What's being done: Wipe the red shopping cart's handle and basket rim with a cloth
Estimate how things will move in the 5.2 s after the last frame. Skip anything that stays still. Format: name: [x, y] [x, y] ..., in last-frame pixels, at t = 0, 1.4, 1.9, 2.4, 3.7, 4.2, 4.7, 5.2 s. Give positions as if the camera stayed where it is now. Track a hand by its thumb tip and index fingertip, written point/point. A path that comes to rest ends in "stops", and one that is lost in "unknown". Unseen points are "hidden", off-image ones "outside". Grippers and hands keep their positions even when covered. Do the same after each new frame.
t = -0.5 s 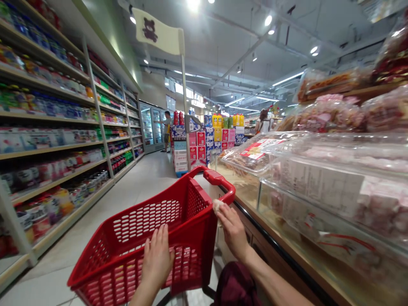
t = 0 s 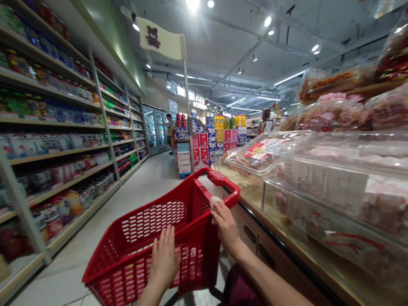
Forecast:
small white cloth: [215, 203] [180, 225] [133, 253] [128, 282] [199, 222] [207, 242] [220, 235] [238, 190]
left hand: [172, 250]/[172, 228] [136, 279]/[136, 252] outside/[91, 278] outside/[97, 277] [167, 267]/[173, 237] [174, 262]/[181, 233] [177, 260]/[184, 231] [175, 259]/[182, 231]
right hand: [217, 217]/[207, 210] [181, 236]/[170, 231] [134, 264]/[125, 255] [134, 297]/[122, 290] [207, 248]/[195, 239] [217, 247]/[205, 240] [232, 239]/[219, 231] [241, 210]/[233, 199]

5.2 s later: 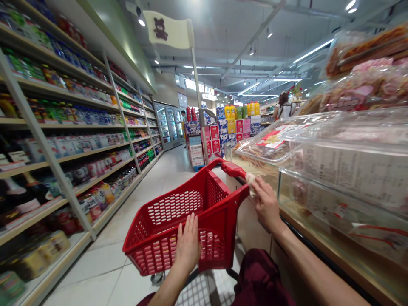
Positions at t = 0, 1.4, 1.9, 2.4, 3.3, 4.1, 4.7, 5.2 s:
small white cloth: [251, 180] [215, 201] [230, 187] [214, 199] [192, 216] [197, 225] [148, 244] [161, 236]
left hand: [191, 242]/[196, 218] [192, 245]/[195, 219] [191, 247]/[194, 220] [184, 249]/[185, 223] [186, 239]/[187, 218] [183, 230]/[192, 217] [152, 240]/[158, 229] [156, 240]/[161, 228]
right hand: [254, 200]/[245, 189] [230, 205]/[220, 201] [233, 202]/[223, 194] [221, 209]/[212, 204] [198, 231]/[190, 214] [216, 215]/[210, 207] [213, 217]/[207, 209] [213, 219]/[207, 210]

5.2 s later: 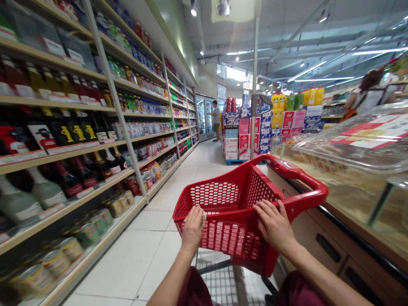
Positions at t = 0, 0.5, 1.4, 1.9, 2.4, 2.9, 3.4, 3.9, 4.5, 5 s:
red shopping cart: [237, 212] [237, 212] [237, 212] [237, 212] [237, 212] [237, 212] [237, 212] [237, 212] [237, 212] [232, 198]
small white cloth: [203, 218] [212, 220] [232, 213] [227, 212] [230, 212] [229, 212] [315, 186] [311, 186] [267, 200] [281, 178]
left hand: [199, 220]/[203, 210] [199, 222]/[206, 211] [220, 219]/[229, 209] [221, 217]/[228, 206] [225, 219]/[234, 205] [228, 227]/[225, 207] [226, 226]/[223, 207] [223, 226]/[223, 207] [222, 227]/[224, 208] [213, 218]/[211, 206]
right hand: [261, 217]/[254, 206] [268, 216]/[259, 205] [280, 210]/[272, 198] [279, 209]/[271, 198] [280, 209]/[272, 197] [230, 215]/[230, 207] [313, 198]/[304, 189] [312, 199]/[300, 188] [291, 208]/[277, 199] [289, 183]/[281, 177]

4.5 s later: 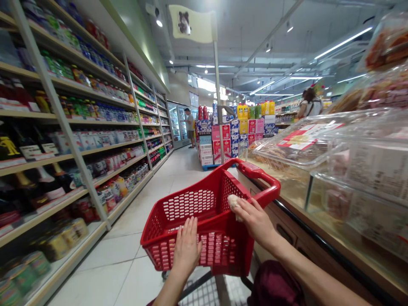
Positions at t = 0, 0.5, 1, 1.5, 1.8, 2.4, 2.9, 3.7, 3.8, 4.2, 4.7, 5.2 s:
red shopping cart: [205, 216] [201, 209] [197, 200] [200, 197] [205, 194] [207, 189] [207, 188] [201, 193] [201, 195] [198, 194] [198, 190] [203, 189]
small white cloth: [234, 204] [246, 180] [222, 184] [207, 202] [220, 204] [217, 207] [204, 212] [215, 225] [215, 223] [212, 222] [215, 231] [226, 232]
left hand: [195, 240]/[196, 219] [185, 233]/[183, 219] [181, 237]/[179, 219] [191, 240]/[190, 222] [196, 231]/[196, 215] [205, 225]/[206, 208] [195, 224]/[199, 203] outside outside outside/[133, 305] [197, 224]/[200, 208] [203, 226]/[205, 214]
right hand: [254, 207]/[242, 201] [252, 184]/[246, 179] [224, 193]/[217, 189] [213, 210]/[205, 206] [225, 216]/[216, 210] [224, 216]/[216, 209] [215, 219]/[208, 214] [224, 237]/[215, 227] [221, 234]/[214, 224] [219, 233]/[211, 224] [224, 234]/[213, 231] [231, 234]/[222, 224]

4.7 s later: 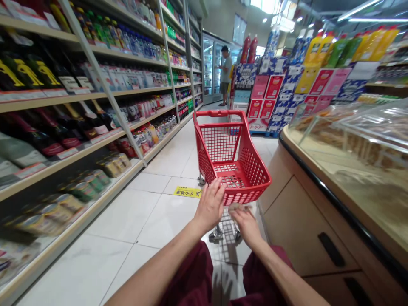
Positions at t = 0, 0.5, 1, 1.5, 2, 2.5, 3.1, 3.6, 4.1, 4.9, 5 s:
small white cloth: [235, 209] [249, 216] [248, 221] [275, 176] [263, 188] [244, 216] [237, 193] [249, 212] [263, 193] [249, 184] [264, 184]
left hand: [218, 202]/[225, 185] [224, 203]/[228, 190] [252, 226]/[249, 227] [234, 203]/[239, 188] [222, 205]/[229, 186] [216, 206]/[224, 188] [209, 207]/[217, 187] [220, 205]/[226, 187] [217, 206]/[224, 188] stops
right hand: [246, 217]/[233, 209] [254, 220]/[245, 206] [249, 234]/[247, 215] [273, 193]/[267, 179] [269, 203]/[259, 193] [247, 219]/[235, 211] [242, 212]/[233, 204] [253, 214]/[241, 208] [269, 209]/[260, 197] [254, 201]/[244, 190] [263, 199]/[253, 187]

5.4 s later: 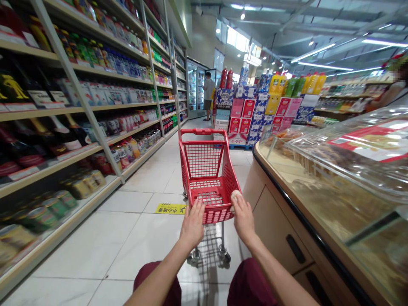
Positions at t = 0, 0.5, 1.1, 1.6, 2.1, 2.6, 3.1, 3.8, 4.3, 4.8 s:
small white cloth: [235, 196] [210, 201] [229, 199] [229, 198] [232, 196] [240, 196] [216, 203] [216, 199] [203, 199] [229, 198]
left hand: [197, 224]/[204, 204] [193, 223]/[199, 203] [196, 224]/[202, 204] [200, 222]/[205, 204] [200, 224]/[205, 204] [201, 225]/[205, 206] [200, 226]/[206, 206] [198, 224]/[204, 204] [189, 213]/[199, 197] [195, 211]/[203, 202]
right hand: [235, 210]/[227, 197] [218, 216]/[210, 205] [231, 212]/[222, 201] [237, 212]/[228, 201] [241, 213]/[230, 200] [240, 212]/[232, 199] [226, 221]/[216, 209] [222, 215]/[215, 202] [210, 212]/[202, 203] [233, 214]/[224, 202]

